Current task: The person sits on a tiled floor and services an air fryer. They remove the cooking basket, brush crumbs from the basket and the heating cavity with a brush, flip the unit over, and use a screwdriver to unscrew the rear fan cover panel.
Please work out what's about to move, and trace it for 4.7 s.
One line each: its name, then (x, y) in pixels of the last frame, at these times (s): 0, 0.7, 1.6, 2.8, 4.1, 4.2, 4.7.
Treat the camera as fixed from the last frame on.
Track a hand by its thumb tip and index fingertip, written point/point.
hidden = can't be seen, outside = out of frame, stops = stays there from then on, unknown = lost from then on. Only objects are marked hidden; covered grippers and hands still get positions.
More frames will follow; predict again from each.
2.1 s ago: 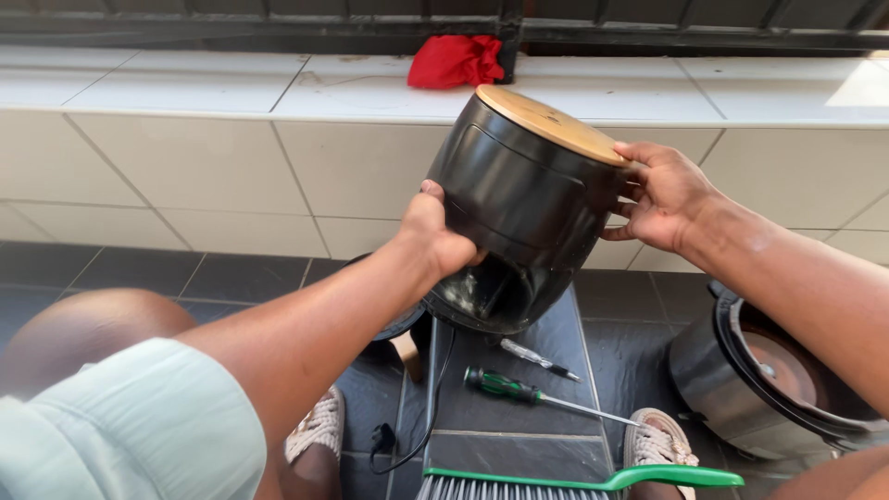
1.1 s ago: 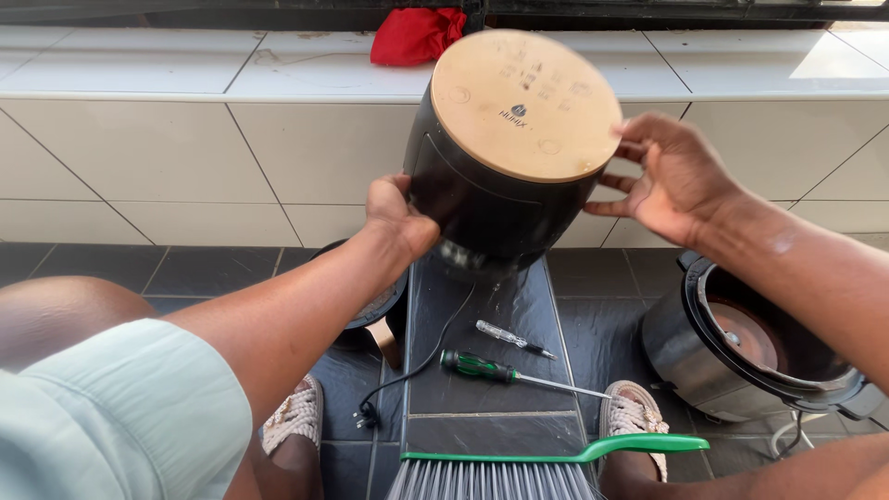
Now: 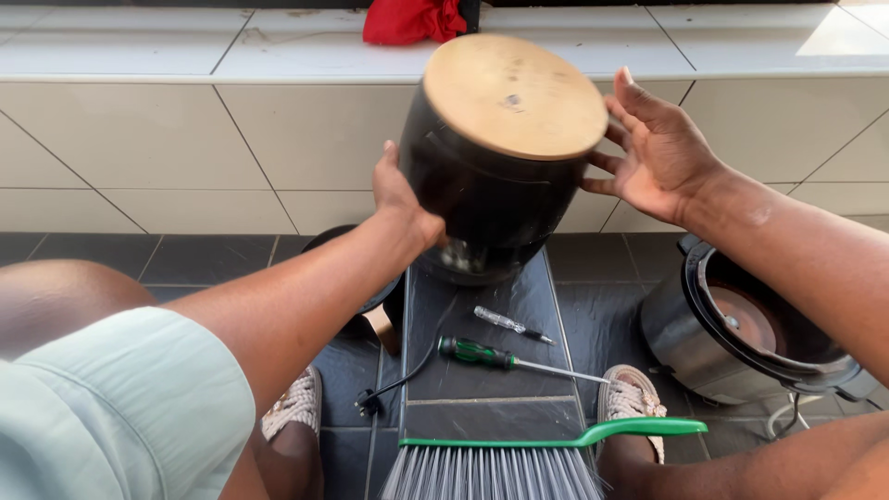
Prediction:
black air fryer with wood-colored top: (500, 161) (464, 170) (464, 170) (469, 185) (474, 148) (478, 148) (483, 149)
green hand brush with gray bristles: (531, 447) (531, 447) (514, 367) (509, 86) (567, 275) (562, 277) (545, 254)
left hand: (389, 142)/(430, 158) (377, 218)/(393, 240) (427, 261)/(425, 273) (345, 7)/(383, 56) (459, 145)/(459, 165) (472, 144)/(467, 167) (485, 146)/(486, 170)
right hand: (625, 83)/(601, 102) (585, 428)/(548, 360) (554, 348)/(544, 350) (572, 103)/(558, 61) (617, 310)/(595, 263) (589, 312)/(577, 252) (540, 274)/(547, 223)

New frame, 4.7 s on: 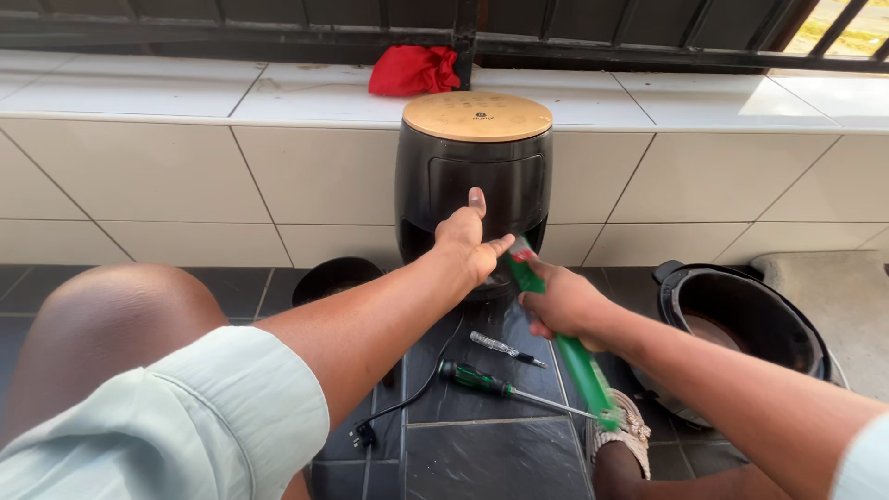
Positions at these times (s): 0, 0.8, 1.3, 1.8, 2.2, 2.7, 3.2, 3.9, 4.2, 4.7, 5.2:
green hand brush with gray bristles: (535, 281) (496, 277) (535, 289) (532, 293) (505, 307) (503, 305) (438, 310) (419, 346) (411, 360) (369, 289) (360, 321)
black fryer basket with copper-colored handle: (336, 283) (336, 283) (336, 283) (336, 283) (336, 283) (336, 283) (336, 283) (336, 283) (336, 283) (341, 304) (311, 327)
left hand: (475, 186)/(475, 208) (482, 200)/(388, 167) (484, 226)/(381, 179) (480, 233)/(440, 222) (411, 226)/(389, 246) (367, 218)/(347, 248) (341, 223)/(338, 216) (322, 371)/(333, 360) (333, 378)/(345, 342) (328, 384)/(346, 337) (334, 396)/(319, 382)
right hand: (529, 303)/(533, 256) (524, 310)/(519, 289) (529, 302)/(531, 285) (521, 309)/(516, 305) (528, 318)/(522, 311) (528, 346)/(529, 321) (404, 363)/(428, 366) (361, 429)/(394, 425) (338, 452)/(372, 446) (354, 344)/(369, 352) (350, 368)/(368, 379)

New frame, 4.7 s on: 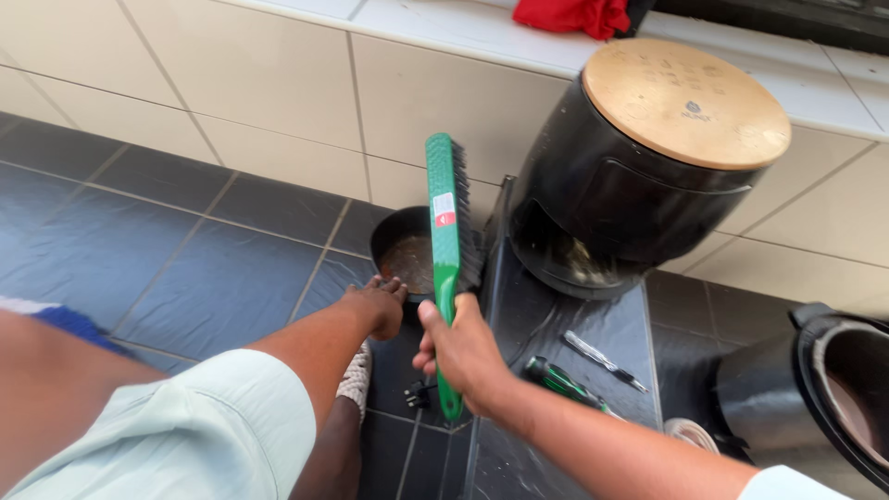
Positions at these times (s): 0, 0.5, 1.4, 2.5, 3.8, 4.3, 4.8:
green hand brush with gray bristles: (447, 247) (430, 277) (400, 282) (438, 265) (444, 206) (461, 120) (459, 131)
black fryer basket with copper-colored handle: (414, 256) (381, 273) (298, 265) (294, 262) (328, 234) (305, 165) (302, 118)
left hand: (379, 326)/(403, 283) (383, 340)/(370, 321) (373, 276)/(350, 263) (323, 233)/(310, 244) (272, 204)/(276, 216) (219, 196)/(224, 189) (227, 165)/(226, 167)
right hand: (425, 305)/(436, 315) (415, 327)/(428, 340) (381, 341)/(399, 347) (445, 312)/(446, 321) (474, 267)/(469, 258) (494, 222)/(485, 214) (498, 241)/(500, 202)

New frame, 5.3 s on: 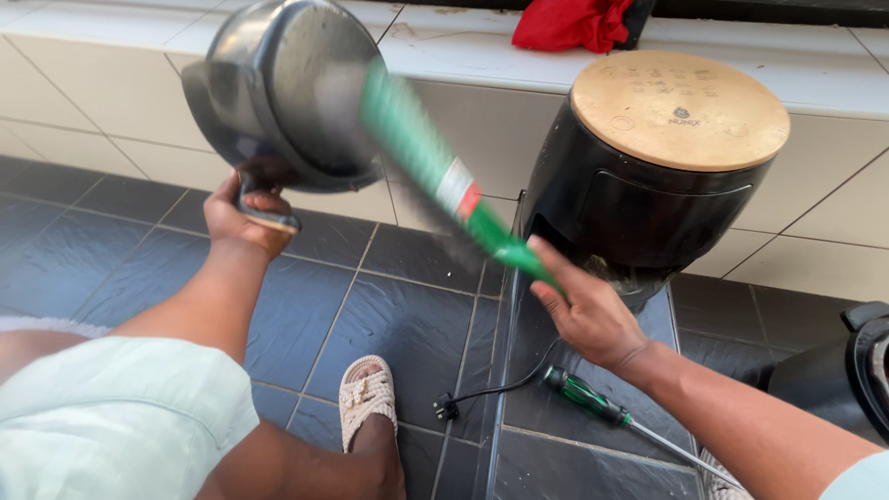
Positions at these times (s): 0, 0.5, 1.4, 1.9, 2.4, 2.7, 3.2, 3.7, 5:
green hand brush with gray bristles: (469, 208) (487, 222) (486, 208) (496, 238) (500, 274) (507, 256) (475, 292) (471, 272) (453, 283)
black fryer basket with copper-colored handle: (285, 97) (296, 107) (412, 53) (412, 178) (383, 259) (377, 254) (397, 276) stops
left hand: (233, 155)/(245, 161) (242, 164)/(258, 176) (323, 106)/(335, 124) (330, 181)/(347, 195) (346, 259)/(324, 268) (385, 282)/(330, 280) (427, 280)/(383, 284) (484, 277)/(487, 285) (457, 300)/(453, 307)
right hand: (534, 288)/(535, 234) (537, 278)/(542, 247) (518, 251)/(528, 226) (525, 275)/(530, 277) (508, 285)/(514, 306) (528, 253)/(526, 270) (463, 316)/(494, 305) (462, 335)/(470, 283) (474, 309)/(487, 288)

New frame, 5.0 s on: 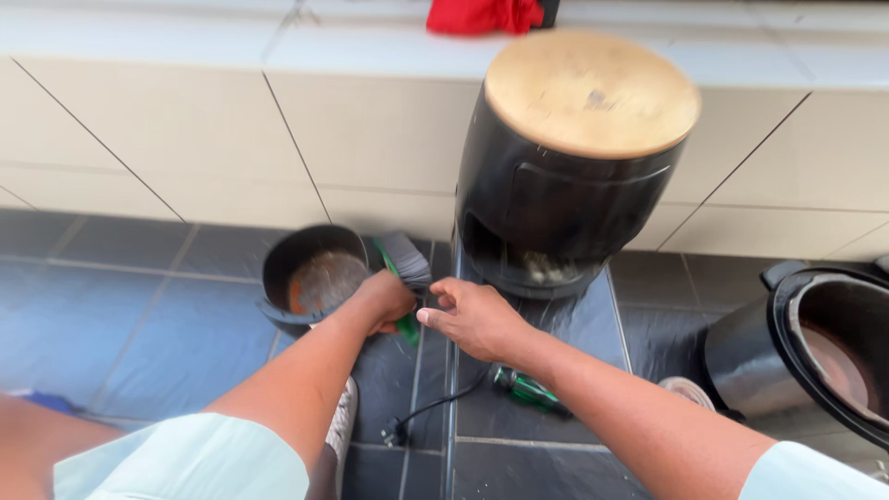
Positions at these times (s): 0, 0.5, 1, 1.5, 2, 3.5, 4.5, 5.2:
black air fryer with wood-colored top: (572, 164) (572, 164) (572, 164) (572, 164) (572, 164) (572, 164) (572, 164) (567, 201)
green hand brush with gray bristles: (401, 285) (472, 381) (592, 324) (883, 239) outside outside stops
small clear-handled tester screwdriver: (572, 358) (572, 358) (572, 358) (572, 358) (572, 358) (572, 358) (680, 254) (678, 209)
left hand: (409, 302)/(406, 309) (487, 189)/(465, 228) (476, 220)/(442, 207) (493, 250)/(457, 233) (566, 299)/(547, 268) (534, 214)/(455, 120) (425, 149)/(423, 190) (428, 132)/(486, 179)
right hand: (422, 313)/(434, 288) (492, 224)/(485, 231) (729, 172)/(717, 195) outside outside (584, 257)/(579, 252) (658, 223)/(638, 234) (643, 170)/(630, 175)

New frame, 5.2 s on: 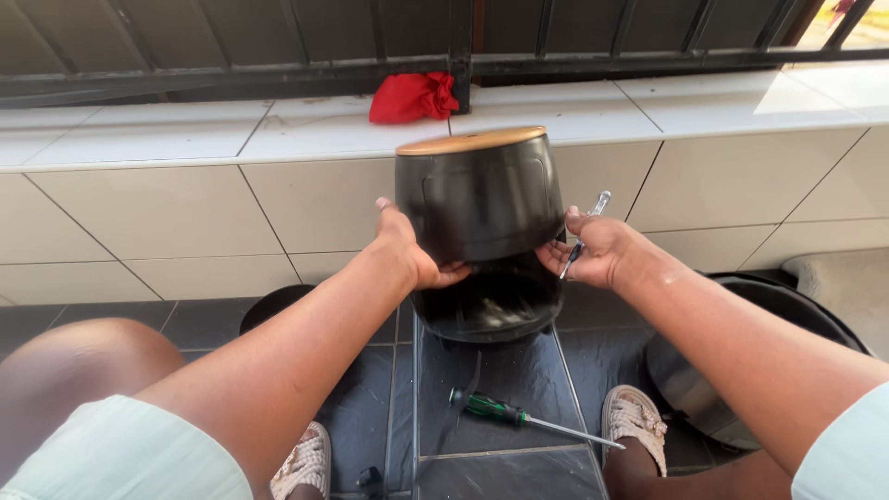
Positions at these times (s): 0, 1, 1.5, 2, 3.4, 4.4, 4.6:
black air fryer with wood-colored top: (481, 233) (480, 274) (480, 275) (470, 275) (474, 247) (496, 236) (502, 242)
small clear-handled tester screwdriver: (585, 235) (567, 238) (564, 233) (552, 253) (591, 164) (609, 187) (613, 190)
left hand: (380, 197)/(436, 232) (455, 285)/(462, 259) (456, 285)/(453, 260) (452, 310)/(443, 276) (426, 171)/(410, 148) (422, 271)/(394, 193) (411, 225)/(404, 196)
right hand: (568, 211)/(559, 216) (541, 246)/(535, 238) (546, 249)/(544, 252) (535, 286)/(545, 264) (541, 183)/(552, 191) (576, 192)/(581, 197) (586, 198)/(589, 199)

